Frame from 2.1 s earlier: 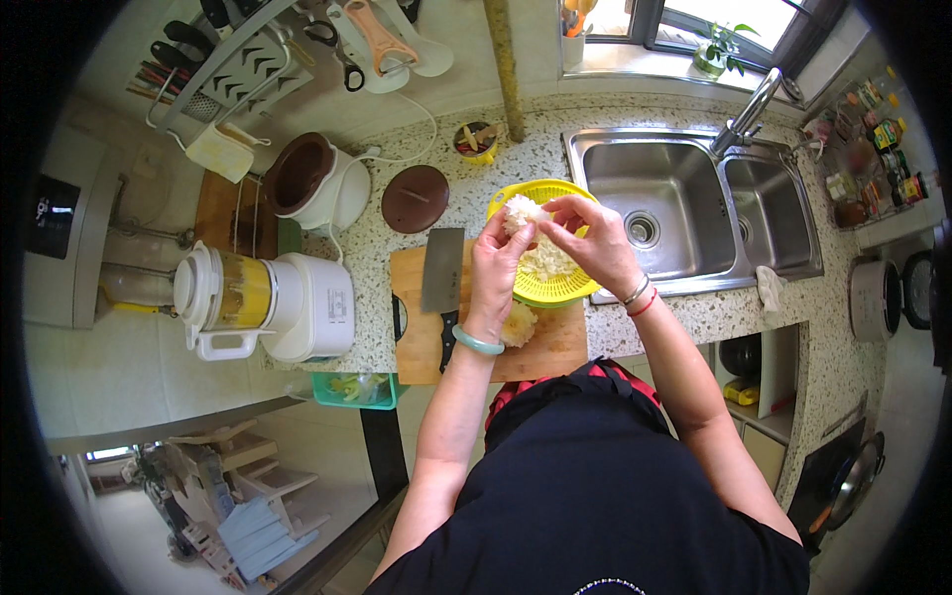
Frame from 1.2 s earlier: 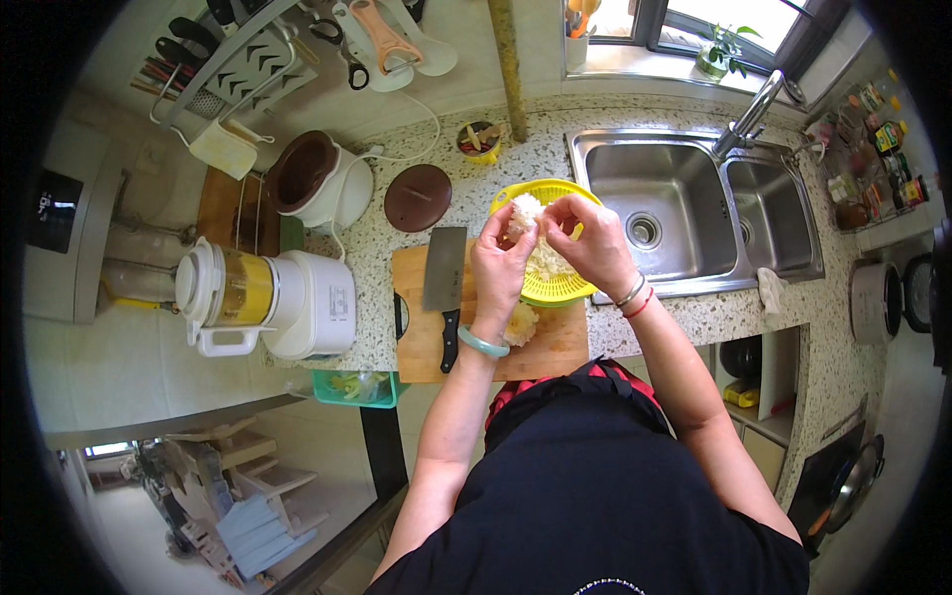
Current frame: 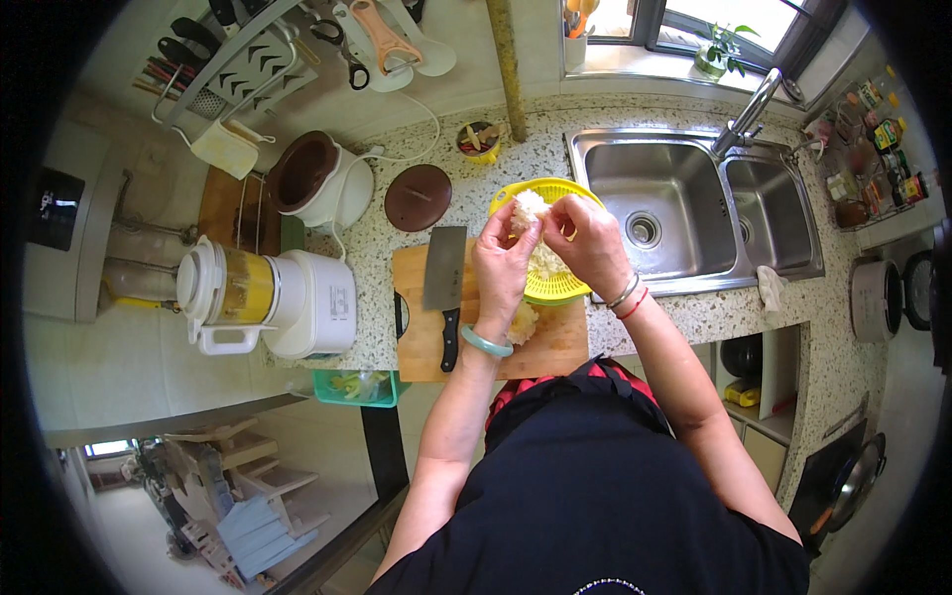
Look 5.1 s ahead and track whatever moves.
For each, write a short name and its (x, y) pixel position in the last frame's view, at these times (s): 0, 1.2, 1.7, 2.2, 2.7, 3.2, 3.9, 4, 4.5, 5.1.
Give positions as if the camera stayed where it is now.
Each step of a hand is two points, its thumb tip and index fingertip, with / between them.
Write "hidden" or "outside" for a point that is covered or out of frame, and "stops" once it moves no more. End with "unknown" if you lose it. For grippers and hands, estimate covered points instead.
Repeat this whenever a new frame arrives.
left hand: (538, 222)/(521, 198) (523, 225)/(516, 205) (520, 226)/(511, 208) (536, 225)/(528, 211) (535, 226)/(526, 217) (525, 225)/(524, 216) (535, 226)/(530, 209) (535, 227)/(531, 209) (546, 229)/(538, 213) (538, 231)/(535, 216)
right hand: (547, 222)/(562, 221) (545, 225)/(551, 218) (561, 209)/(563, 199) (547, 226)/(554, 214) (543, 227)/(554, 221) (550, 220)/(557, 215) (563, 209)/(564, 201) (565, 206)/(568, 198) (553, 226)/(564, 222) (558, 225)/(562, 223)

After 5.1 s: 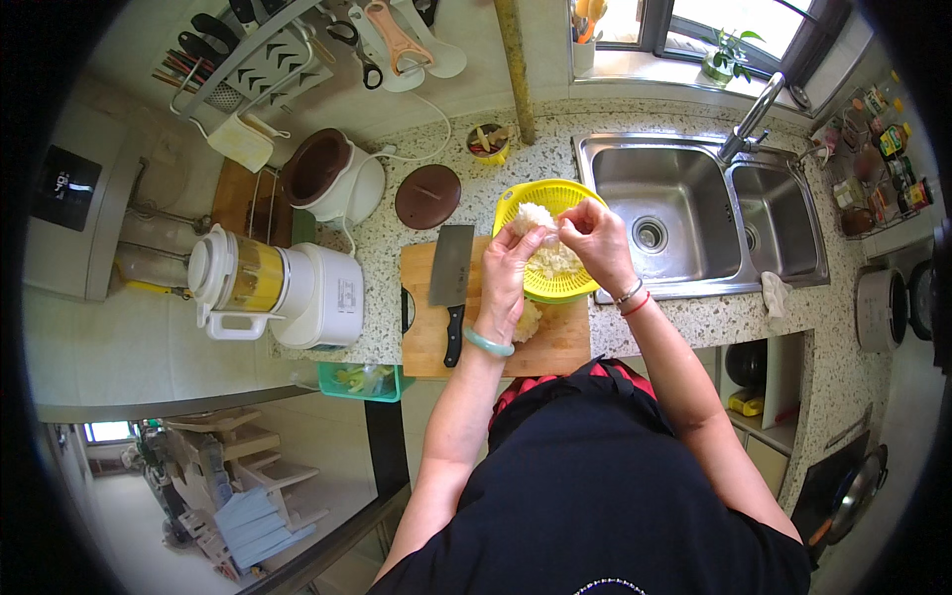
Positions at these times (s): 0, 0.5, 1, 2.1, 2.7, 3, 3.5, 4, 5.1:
left hand: (542, 229)/(539, 215) (538, 231)/(533, 209) (538, 230)/(536, 212) (524, 227)/(526, 213) stops
right hand: (561, 224)/(565, 222) (565, 216)/(562, 211) (557, 228)/(563, 222) (564, 213)/(564, 201) (552, 228)/(559, 221) (554, 226)/(565, 224) (566, 215)/(561, 212) (553, 224)/(559, 217) (564, 216)/(567, 220)

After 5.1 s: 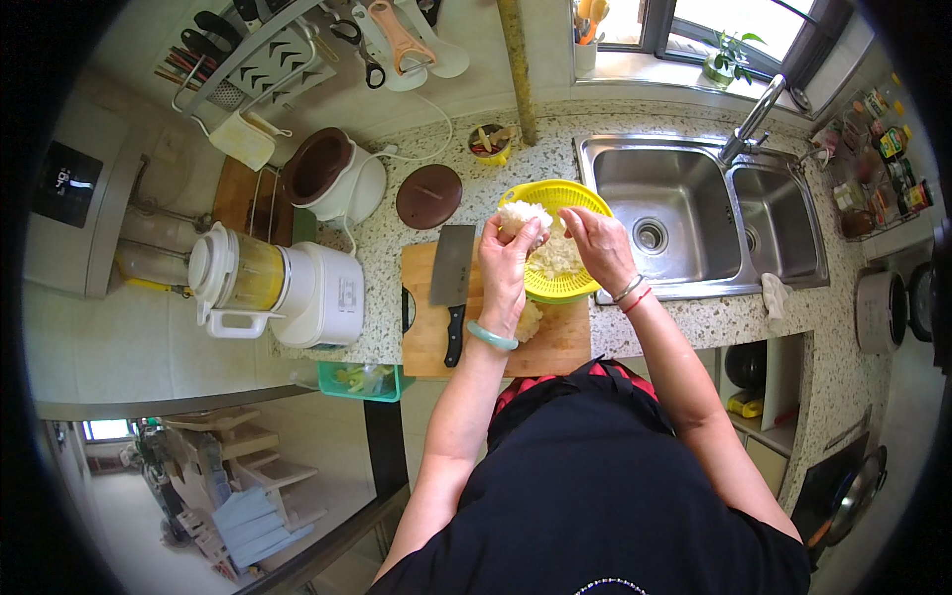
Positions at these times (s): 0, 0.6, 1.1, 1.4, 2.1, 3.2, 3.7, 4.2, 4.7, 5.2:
right hand: (566, 216)/(569, 220) (551, 225)/(558, 217) (552, 225)/(563, 223) (565, 210)/(565, 210) (557, 223)/(562, 220) (569, 211)/(564, 207) (559, 221)/(557, 215) (557, 229)/(560, 222) (550, 231)/(556, 214) (546, 233)/(556, 222)

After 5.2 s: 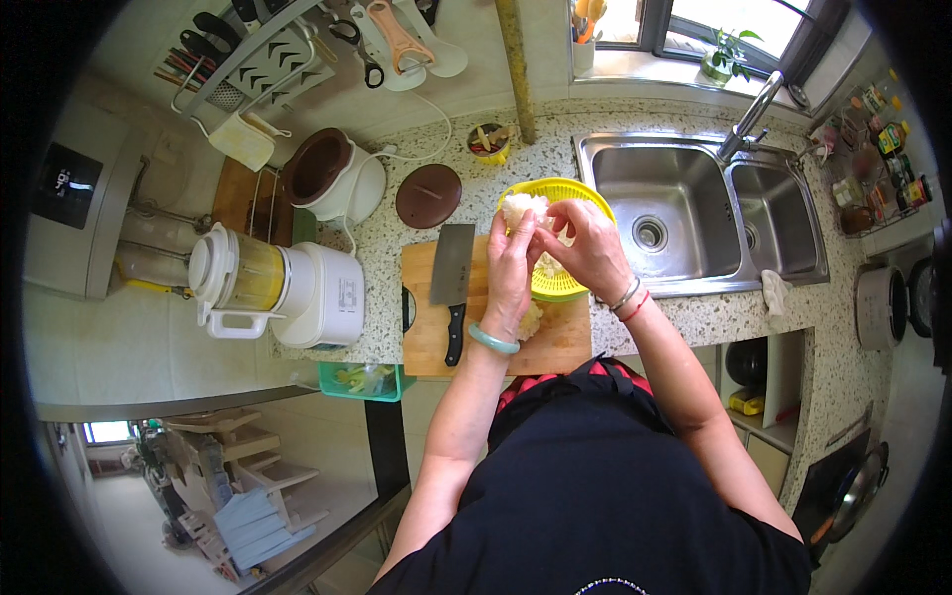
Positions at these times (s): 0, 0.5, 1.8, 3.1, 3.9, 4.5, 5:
left hand: (529, 216)/(527, 196) (528, 213)/(533, 198) (547, 220)/(537, 202) stops
right hand: (546, 231)/(556, 219) (548, 226)/(559, 220) (558, 223)/(562, 219) (551, 223)/(561, 222) (567, 212)/(566, 211) (552, 224)/(559, 219) (553, 225)/(563, 220)

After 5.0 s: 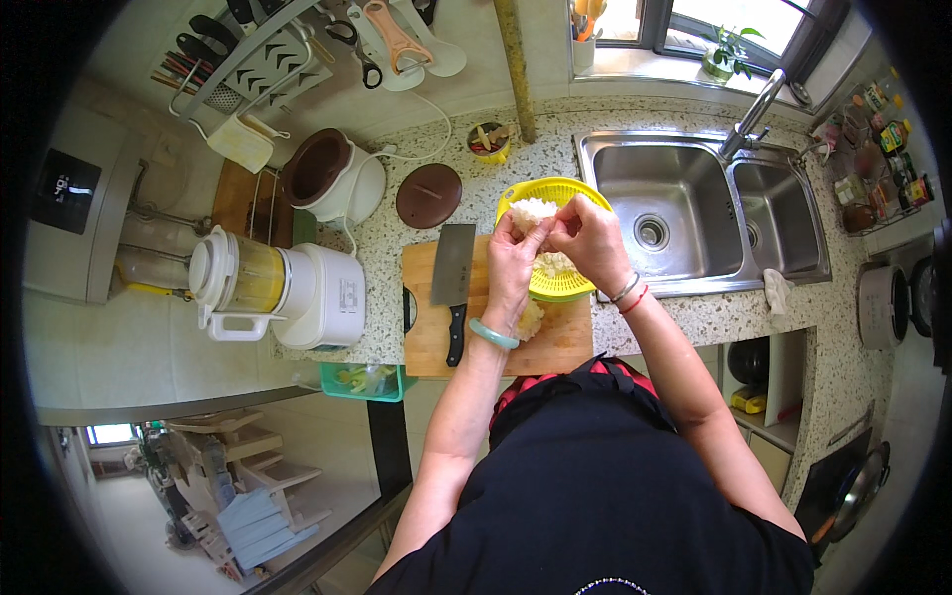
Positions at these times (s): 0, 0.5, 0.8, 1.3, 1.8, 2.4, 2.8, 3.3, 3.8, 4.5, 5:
right hand: (553, 225)/(563, 220) (571, 208)/(570, 203) (566, 212)/(563, 208) (562, 222)/(567, 218) (570, 208)/(575, 198) (556, 224)/(566, 222) (560, 223)/(564, 224) (558, 224)/(563, 221) (565, 223)/(569, 222) (566, 212)/(566, 211) (559, 223)/(568, 216)

